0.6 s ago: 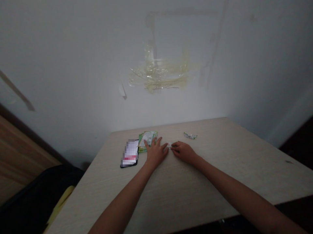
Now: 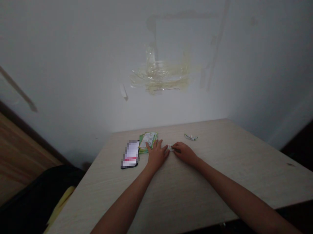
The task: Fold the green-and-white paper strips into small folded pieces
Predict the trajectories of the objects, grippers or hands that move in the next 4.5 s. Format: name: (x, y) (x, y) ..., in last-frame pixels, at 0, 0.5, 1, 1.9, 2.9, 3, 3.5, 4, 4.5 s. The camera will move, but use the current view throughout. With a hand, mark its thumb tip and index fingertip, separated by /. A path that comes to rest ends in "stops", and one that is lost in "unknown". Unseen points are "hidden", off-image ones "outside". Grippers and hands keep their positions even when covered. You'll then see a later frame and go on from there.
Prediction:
left hand: (169, 151)/(169, 146) (168, 151)/(168, 147) (167, 152)/(169, 149) (169, 152)/(168, 153) (168, 149)/(165, 151) (168, 149)/(165, 151) (168, 150)/(167, 149) stops

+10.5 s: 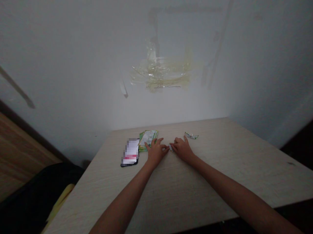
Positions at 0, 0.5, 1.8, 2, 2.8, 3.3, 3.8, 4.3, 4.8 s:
right hand: (172, 146)/(170, 145) (172, 148)/(173, 149) (174, 150)/(173, 152) (174, 151)/(173, 153) (174, 151)/(174, 154) (174, 148)/(171, 148) (173, 147)/(171, 147) (172, 145)/(170, 144) (173, 147)/(172, 148)

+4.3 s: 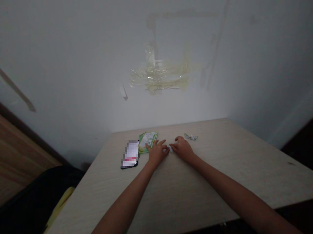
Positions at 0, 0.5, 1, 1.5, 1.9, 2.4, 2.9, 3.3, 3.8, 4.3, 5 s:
right hand: (172, 146)/(170, 145) (173, 149)/(172, 150) (174, 152)/(173, 154) (174, 154)/(175, 156) (175, 151)/(174, 153) (174, 150)/(172, 150) (172, 148)/(171, 147) (173, 148)/(170, 146) (174, 150)/(172, 148) stops

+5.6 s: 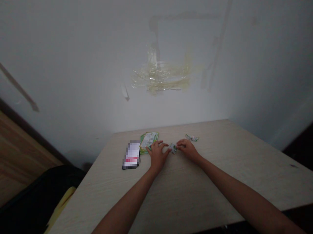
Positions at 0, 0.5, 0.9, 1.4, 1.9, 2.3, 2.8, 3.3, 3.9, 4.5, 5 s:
small green-and-white folded paper: (173, 148) (177, 146) (179, 146) (175, 147) (172, 149) stops
right hand: (176, 146)/(176, 147) (181, 144)/(179, 144) (183, 142)/(181, 141) (178, 147)/(178, 147) (177, 150)/(174, 148) (177, 150)/(174, 149) (177, 149)/(175, 149) (177, 148)/(177, 148) (175, 148)/(175, 147) stops

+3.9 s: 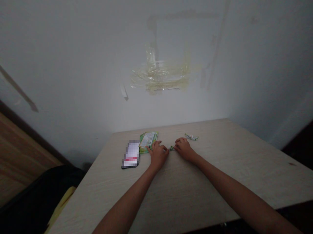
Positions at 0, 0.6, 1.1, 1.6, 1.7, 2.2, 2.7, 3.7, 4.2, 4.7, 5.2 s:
right hand: (174, 147)/(175, 146) (173, 146)/(174, 146) (173, 146)/(174, 146) (174, 149)/(172, 148) (175, 148)/(172, 147) (174, 148)/(172, 147) (175, 148)/(172, 148) (174, 150)/(171, 148) (174, 146)/(172, 145) (175, 151)/(172, 151) (175, 153)/(171, 153)

